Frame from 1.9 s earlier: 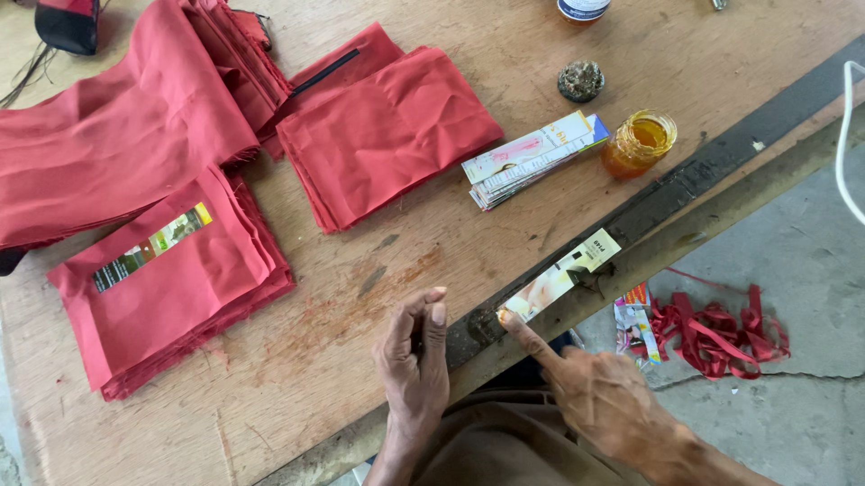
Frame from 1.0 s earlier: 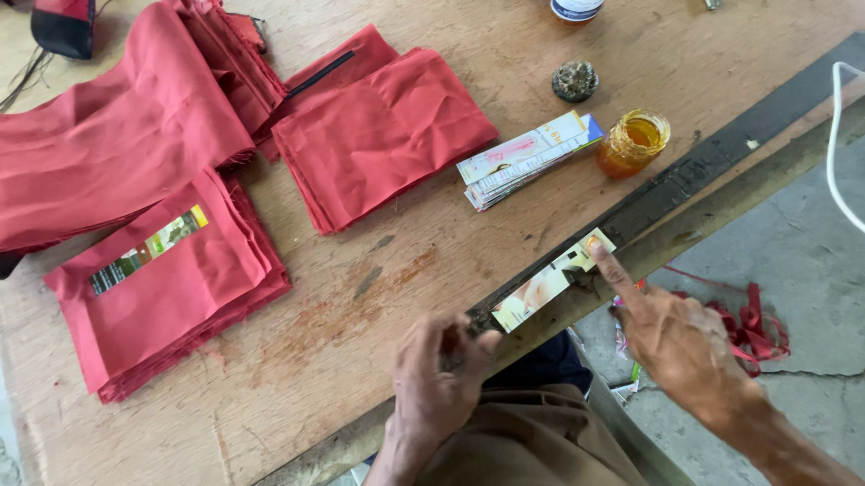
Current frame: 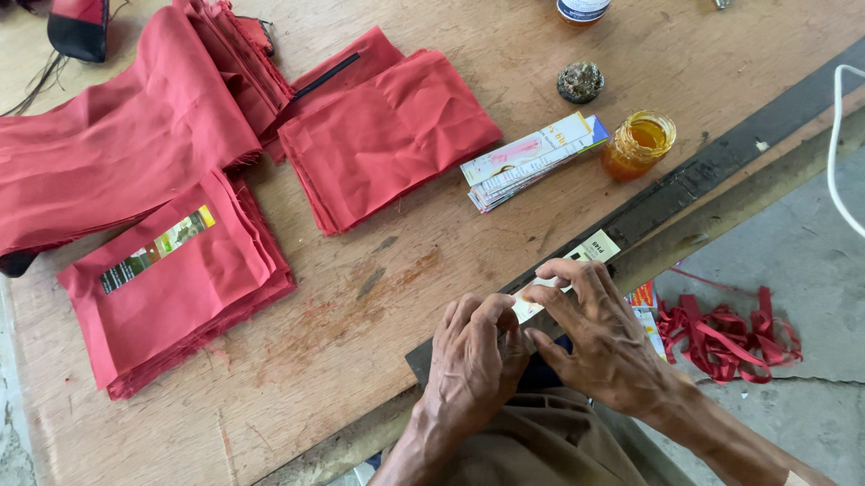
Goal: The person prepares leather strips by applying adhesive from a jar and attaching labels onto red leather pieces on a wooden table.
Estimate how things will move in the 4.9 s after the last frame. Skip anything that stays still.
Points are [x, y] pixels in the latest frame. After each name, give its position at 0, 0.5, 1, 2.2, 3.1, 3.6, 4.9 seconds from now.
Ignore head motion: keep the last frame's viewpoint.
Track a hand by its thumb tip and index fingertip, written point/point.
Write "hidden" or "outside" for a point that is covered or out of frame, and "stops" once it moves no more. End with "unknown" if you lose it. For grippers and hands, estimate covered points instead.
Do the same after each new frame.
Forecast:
blue and white printed paper strip: [560, 279] [616, 247] [651, 228] [610, 243] [595, 236] [590, 239] [585, 220]
red rectangular leather piece: [391, 135] [391, 135] [391, 135] [391, 135] [399, 121] [397, 129] [406, 304]
left hand: [522, 333]/[510, 302] [442, 316]/[438, 294] [457, 314]/[427, 257] [398, 208]/[381, 171] [372, 154]/[347, 134] [395, 193]/[390, 172] [394, 395]/[392, 386]
right hand: [533, 335]/[528, 292] [631, 254]/[645, 237] [681, 235]/[703, 217] [655, 241]/[673, 230] [631, 234]/[644, 222] [622, 236]/[636, 220] [616, 210]/[630, 205]

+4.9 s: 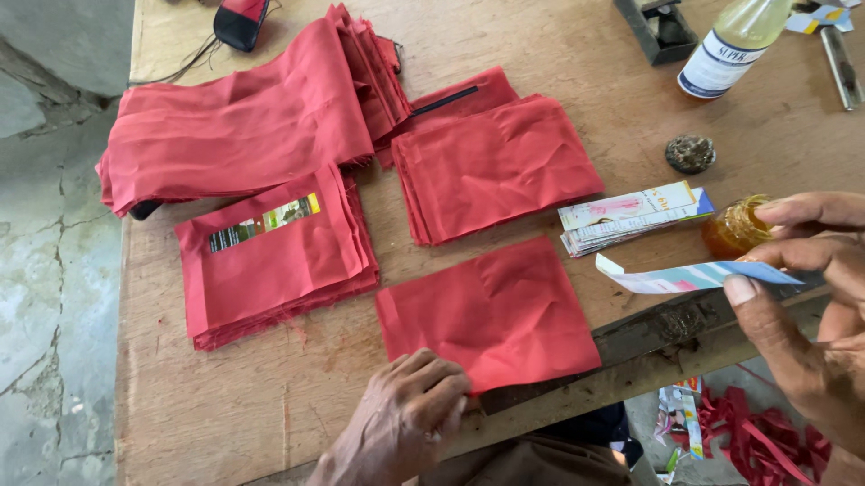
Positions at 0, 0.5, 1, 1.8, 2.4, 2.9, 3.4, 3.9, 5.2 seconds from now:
blue and white printed paper strip: [689, 278] [655, 290] [600, 295] [545, 326] [474, 299] stops
left hand: [465, 402]/[466, 392] [421, 346]/[436, 323] [509, 342]/[511, 312] [453, 363]/[446, 357] [415, 323]/[405, 322] [417, 320]/[409, 324] [420, 322]/[411, 325] [419, 317]/[388, 281] [456, 375]/[442, 348]
right hand: [740, 275]/[754, 273] [690, 296]/[695, 277] [666, 287]/[656, 267] [616, 321]/[609, 306] [527, 291]/[538, 281] [526, 289]/[536, 279] [525, 287]/[535, 276] [612, 266]/[625, 228] [571, 302]/[582, 244]

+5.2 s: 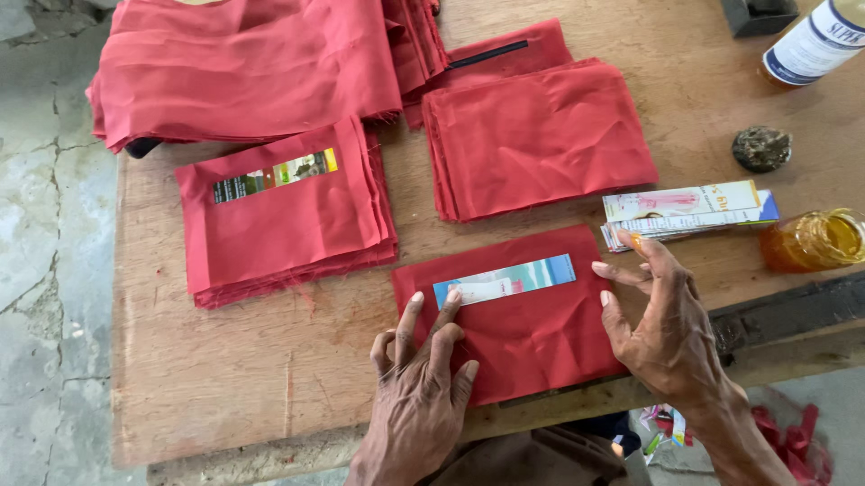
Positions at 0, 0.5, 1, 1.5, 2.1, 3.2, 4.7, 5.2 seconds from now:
blue and white printed paper strip: [504, 281] [504, 281] [504, 281] [504, 281] [504, 281] [504, 281] [503, 277] [558, 267]
red rectangular leather piece: [514, 319] [514, 319] [514, 319] [514, 319] [514, 319] [514, 319] [517, 297] [588, 302]
left hand: [471, 365]/[459, 335] [468, 366]/[453, 334] [471, 364]/[456, 330] [454, 359]/[453, 336] [514, 333]/[475, 273] [448, 319]/[404, 271] [455, 343]/[350, 236] [476, 300]/[439, 216]
right hand: [607, 300]/[635, 240] [607, 300]/[632, 240] [583, 295]/[610, 235] [552, 307]/[573, 236] [569, 308]/[598, 241] [590, 304]/[620, 229] [577, 237]/[602, 134] [659, 242]/[753, 115]

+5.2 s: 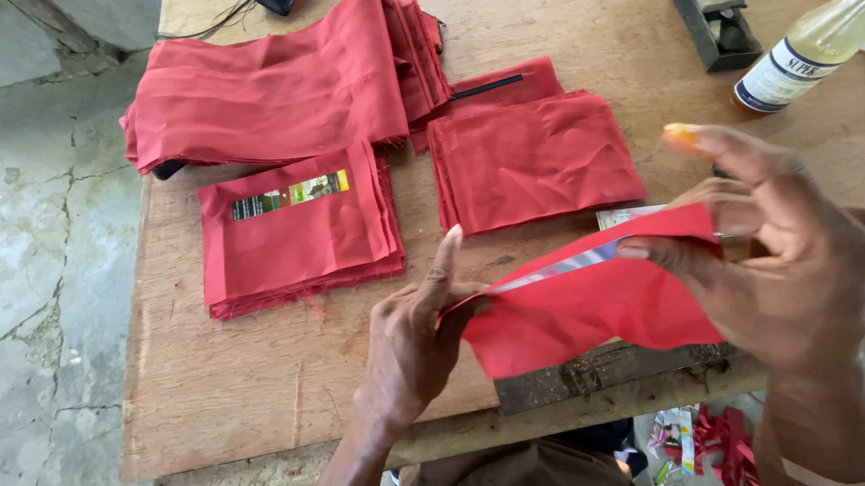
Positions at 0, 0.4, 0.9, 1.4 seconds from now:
blue and white printed paper strip: [557, 267] [478, 284] [295, 183] [308, 187]
red rectangular leather piece: [584, 300] [476, 299] [303, 218] [315, 213]
left hand: [483, 301]/[451, 222] [393, 321]/[363, 254] [218, 215]/[156, 169] [226, 211]/[226, 177]
right hand: [643, 240]/[709, 133] [556, 261]/[546, 190] [381, 163]/[398, 94] [439, 184]/[435, 127]

